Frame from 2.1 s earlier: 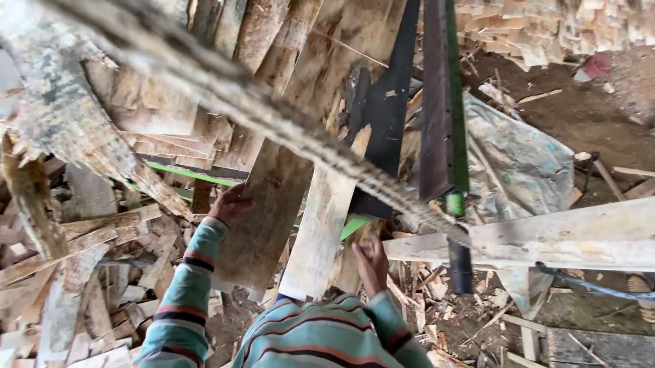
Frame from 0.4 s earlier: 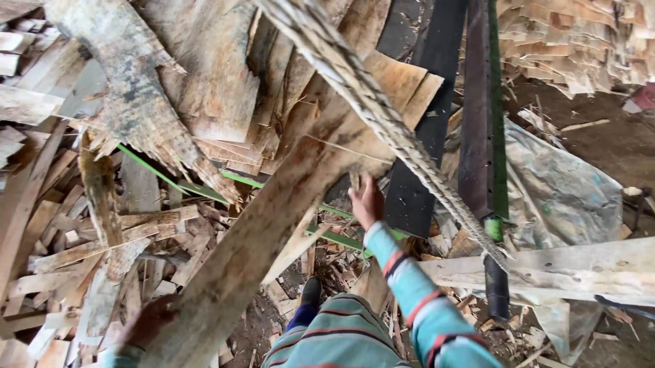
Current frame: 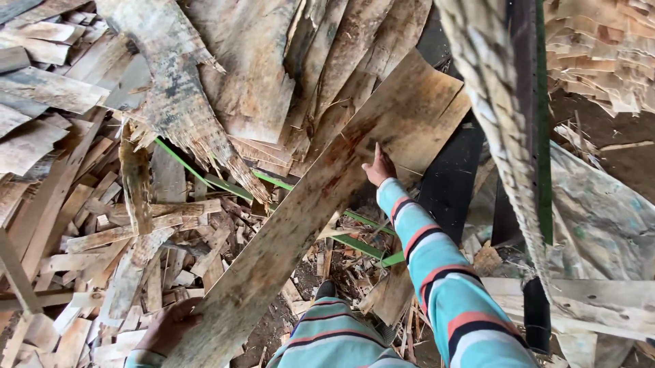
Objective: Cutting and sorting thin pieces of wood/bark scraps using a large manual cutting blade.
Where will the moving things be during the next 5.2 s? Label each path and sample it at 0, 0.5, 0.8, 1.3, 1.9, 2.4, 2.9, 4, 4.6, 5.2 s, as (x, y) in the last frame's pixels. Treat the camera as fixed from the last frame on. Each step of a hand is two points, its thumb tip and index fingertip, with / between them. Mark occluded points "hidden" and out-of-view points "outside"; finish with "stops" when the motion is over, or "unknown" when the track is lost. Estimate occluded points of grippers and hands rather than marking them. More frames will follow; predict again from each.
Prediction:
long veneer sheet with reddish stain: (307, 199) (310, 196) (304, 203) (303, 202) (328, 190) (338, 183) (341, 190) (376, 165) (379, 147) (398, 194)
short pale veneer piece with forked end: (330, 227) (330, 227) (340, 221) (345, 216) (403, 177) (412, 246) (466, 258) (471, 247) (493, 313) (502, 303)
left hand: (201, 319)/(201, 300) (204, 301)/(205, 284) (200, 304)/(204, 285) (174, 324)/(176, 305) (230, 265)/(232, 249) (255, 262)/(257, 246) (253, 265)/(251, 249) (282, 247)/(280, 237) (278, 253)/(271, 239) (303, 246)/(306, 237)
right hand: (365, 165)/(378, 142) (322, 304)/(325, 298) (337, 245)/(359, 233) (335, 214)/(333, 222) (395, 181)/(402, 179) (383, 220)/(387, 208) (421, 208)/(426, 191) (422, 243)/(433, 230) (441, 274)/(451, 262) (473, 295)/(485, 288)

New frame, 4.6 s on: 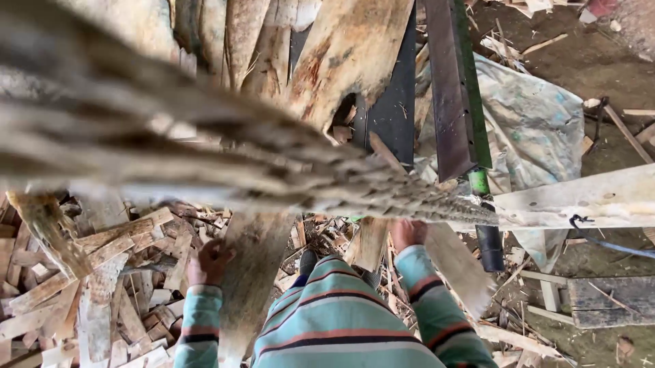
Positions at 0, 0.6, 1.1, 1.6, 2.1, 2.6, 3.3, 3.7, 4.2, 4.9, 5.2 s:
long veneer sheet with reddish stain: (302, 112) (330, 155) (345, 157) (370, 166) (326, 153) (327, 147) (337, 148) (333, 155) (337, 164) (326, 236) (265, 299)
short pale veneer piece with forked end: (435, 240) (430, 228) (443, 236) (489, 251) (412, 241) (398, 251) (368, 266) (372, 255) (371, 253) (378, 270) (312, 287)
left hand: (234, 253)/(222, 242) (255, 238)/(257, 228) (264, 231)/(279, 219) (332, 241)/(321, 233) (274, 244)/(262, 237) (314, 185)/(311, 186) (362, 171)/(337, 146) (320, 187)/(298, 175) (326, 213)/(309, 199) (248, 328)/(244, 311) outside/(166, 358)
right hand: (398, 217)/(403, 202) (431, 225)/(439, 216) (463, 209)/(462, 204) (492, 217)/(491, 223) (425, 232)/(426, 229) (411, 231)/(414, 230) (384, 266)/(385, 260) (392, 269)/(391, 260) (387, 290)/(384, 272) (399, 264)/(414, 239) (351, 257)/(346, 220)

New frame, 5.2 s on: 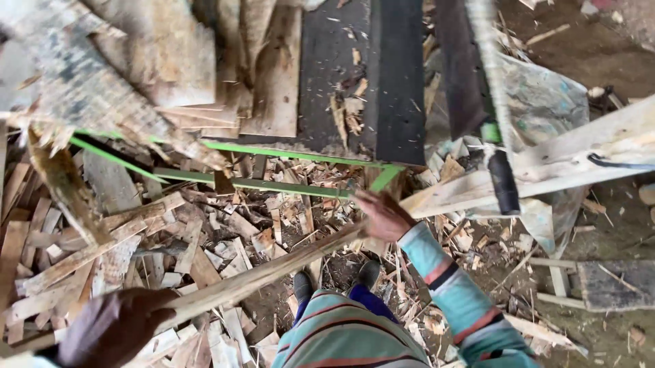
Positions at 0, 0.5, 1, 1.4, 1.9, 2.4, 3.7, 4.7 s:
long veneer sheet with reddish stain: (271, 271) (230, 161) (428, 204) (427, 204) (419, 206) (419, 221) (435, 102) (435, 102)
short pale veneer piece with forked end: (318, 243) (133, 254) (358, 198) (377, 187) (259, 216) (313, 145) (307, 90) (304, 139)
green cutting blade with black handle: (463, 61) (463, 61) (463, 61) (463, 61) (463, 61) (463, 61) (493, 66) (521, 42)
left hand: (173, 312)/(180, 299) (123, 209)/(65, 168) (338, 212)/(320, 181) (384, 199)/(368, 177) (376, 160)/(372, 155) (429, 137)/(428, 132) (404, 123)/(407, 114) (407, 146)/(409, 142)
right hand: (356, 228)/(353, 191) (381, 236)/(376, 225) (457, 272)/(460, 269) (489, 274)/(488, 264) (483, 249)/(492, 257) (474, 269)/(466, 256) (490, 212)/(514, 173) (538, 186)/(537, 154)

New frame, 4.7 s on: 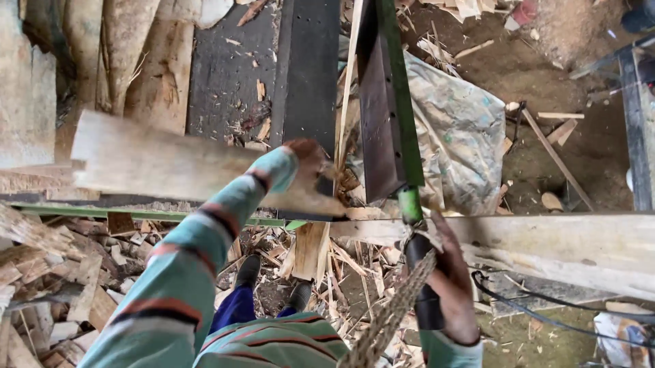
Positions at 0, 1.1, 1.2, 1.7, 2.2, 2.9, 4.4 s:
long veneer sheet with reddish stain: (343, 128) (319, 135) (279, 124) (268, 148) (310, 236) (383, 241) (348, 237)
short pale veneer piece with forked end: (200, 169) (141, 270) (135, 266) (160, 313) (99, 271) (232, 164) (212, 146)
green cutting blade with black handle: (387, 107) (390, 181) (390, 181) (390, 181) (390, 181) (390, 181) (351, 128)
left hand: (317, 173)/(321, 166) (239, 253)/(258, 259) (237, 273)/(247, 261) (182, 253)/(189, 244) (246, 240)/(247, 233) (311, 180)/(310, 158) (328, 276)/(334, 279)
right hand: (423, 267)/(429, 213) (296, 279)/(314, 242) (303, 280)/(313, 245) (312, 258)/(319, 244) (365, 316)/(367, 311) (415, 301)/(414, 307) (355, 295)/(366, 271)

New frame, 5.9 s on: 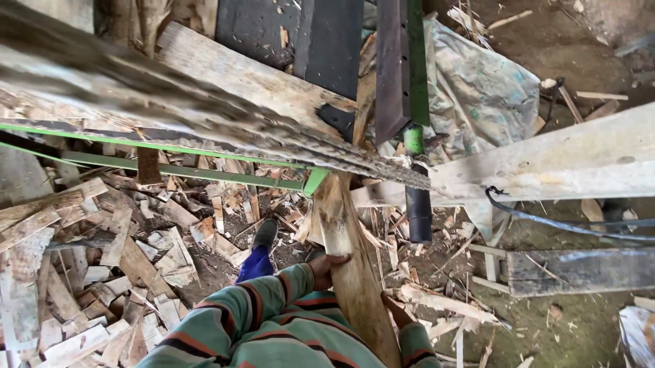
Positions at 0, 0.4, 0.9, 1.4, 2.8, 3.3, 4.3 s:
long veneer sheet with reddish stain: (346, 240) (368, 230) (398, 219) (480, 135) hidden hidden hidden
short pale veneer piece with forked end: (256, 87) (256, 87) (254, 85) (221, 113) (226, 99) stops
wide veneer sheet with narrow tail: hidden hidden hidden hidden (304, 43) outside (309, 90)
left hand: (348, 255)/(357, 259) (277, 196)/(292, 204) (264, 102)/(259, 101) (241, 138)/(226, 122) (238, 37)/(255, 27) outside (258, 191)/(266, 187)
right hand: (384, 295)/(376, 295) (413, 292)/(418, 287) (418, 316)/(429, 306) (470, 272)/(493, 268) (455, 230)/(454, 210) (443, 243)/(441, 227) (381, 213)/(383, 208)

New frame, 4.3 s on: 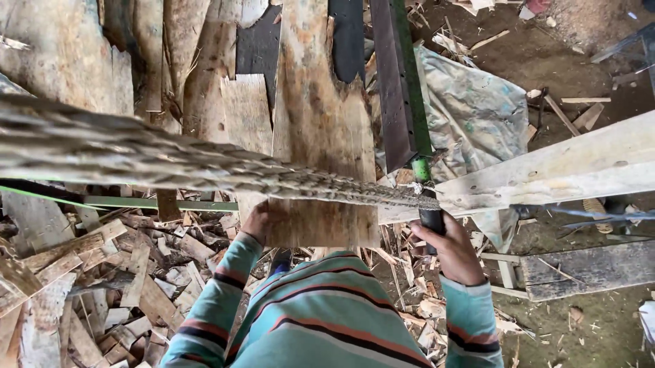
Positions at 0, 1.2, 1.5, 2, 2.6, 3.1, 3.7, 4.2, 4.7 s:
wide veneer sheet with narrow tail: (319, 118) (325, 83) (321, 84) (319, 95) (313, 105) (301, 145) (221, 169) (236, 145) (169, 155)
green cutting blade with black handle: (399, 87) (388, 92) (392, 84) (375, 95) (386, 65) (380, 67) (389, 69) (381, 68) (388, 68)
left hand: (281, 218)/(288, 213) (294, 137)/(290, 132) (295, 139)/(293, 133) (294, 156)/(290, 147) (283, 184)/(284, 180) (254, 226)/(266, 219) (170, 196)/(141, 186) (166, 143)/(144, 145) (179, 138)/(152, 128)
right hand: (418, 225)/(416, 220) (399, 228)/(407, 215) (411, 221)/(417, 211) (369, 233)/(377, 220) (395, 223)/(401, 213) (394, 228)/(402, 219) (399, 227)/(402, 217) (395, 223)/(397, 209) (402, 222)/(406, 211)

